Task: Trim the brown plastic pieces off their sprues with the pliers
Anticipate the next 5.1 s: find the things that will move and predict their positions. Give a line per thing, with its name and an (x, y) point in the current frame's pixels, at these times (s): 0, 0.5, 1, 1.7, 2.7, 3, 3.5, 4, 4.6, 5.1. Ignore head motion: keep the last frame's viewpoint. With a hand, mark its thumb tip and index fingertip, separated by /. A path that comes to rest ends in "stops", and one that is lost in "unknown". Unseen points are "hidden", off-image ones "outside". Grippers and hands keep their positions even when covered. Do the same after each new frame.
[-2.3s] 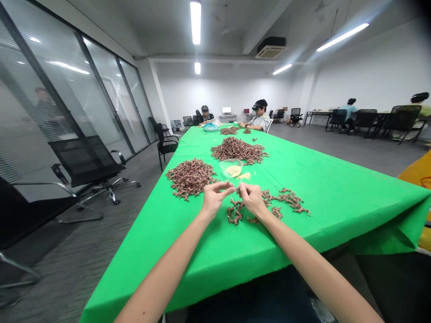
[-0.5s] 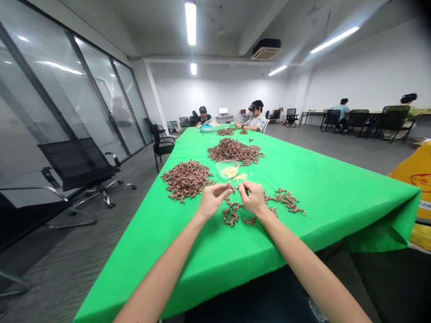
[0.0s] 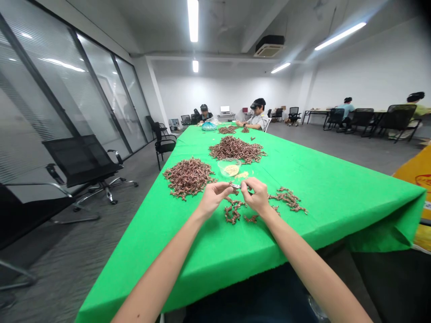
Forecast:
left hand: (234, 190)/(236, 188) (234, 191)/(232, 186) (232, 189)/(229, 184) (233, 188)/(230, 184) (232, 187)/(232, 185) (225, 182)/(233, 186) (227, 189)/(233, 188) (231, 189)/(231, 187) (231, 189)/(227, 185) (233, 190)/(224, 183)

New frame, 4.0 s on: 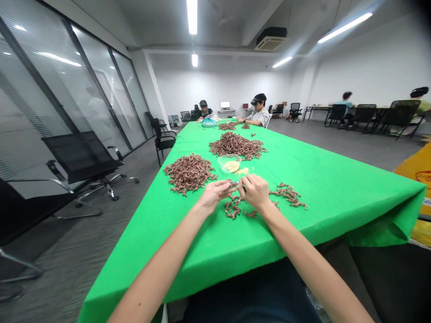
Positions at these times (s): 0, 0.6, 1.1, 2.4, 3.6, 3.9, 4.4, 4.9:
right hand: (241, 181)/(244, 186) (241, 181)/(243, 187) (241, 181)/(241, 187) (243, 179)/(242, 186) (240, 181)/(243, 192) (239, 181)/(239, 193) stops

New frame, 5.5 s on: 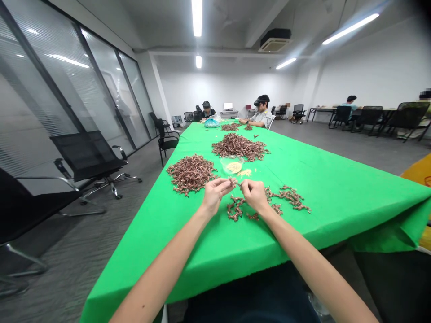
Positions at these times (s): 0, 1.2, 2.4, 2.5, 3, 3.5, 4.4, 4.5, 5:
small black-handled pliers: (242, 187) (244, 183) (250, 181) (250, 181) (248, 182) (248, 181) (246, 183) (244, 185) (243, 189)
brown plastic piece on sprue: (234, 181) (232, 180) (226, 189) (221, 187) hidden hidden hidden hidden hidden
bunch of brown plastic sprues: (234, 209) (234, 209) (234, 209) (234, 209) (234, 209) (234, 209) (233, 199) (232, 199) (228, 196)
left hand: (231, 182)/(232, 182) (235, 185)/(234, 180) (229, 191)/(228, 190) (225, 188)/(224, 187) (209, 178)/(199, 166) (238, 200)/(232, 183) (238, 203)/(238, 199) (237, 202)/(236, 200) (234, 194)/(234, 193)
right hand: (244, 182)/(244, 193) (248, 178)/(245, 190) (255, 175)/(250, 184) (254, 176)/(249, 185) (252, 177)/(248, 187) (253, 176)/(248, 186) (248, 179)/(247, 189) (246, 181)/(245, 190) (241, 186)/(244, 195)

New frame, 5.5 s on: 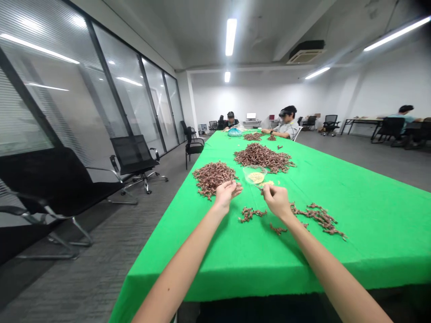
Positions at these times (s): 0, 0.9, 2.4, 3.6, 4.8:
small black-handled pliers: (263, 189) (258, 189) (256, 192) stops
bunch of brown plastic sprues: (234, 188) (239, 183) (249, 182) stops
left hand: (238, 183)/(237, 182) (242, 182)/(239, 181) (252, 187)/(252, 181) stops
right hand: (265, 186)/(265, 198) (261, 185)/(259, 196) (260, 184)/(255, 197) stops

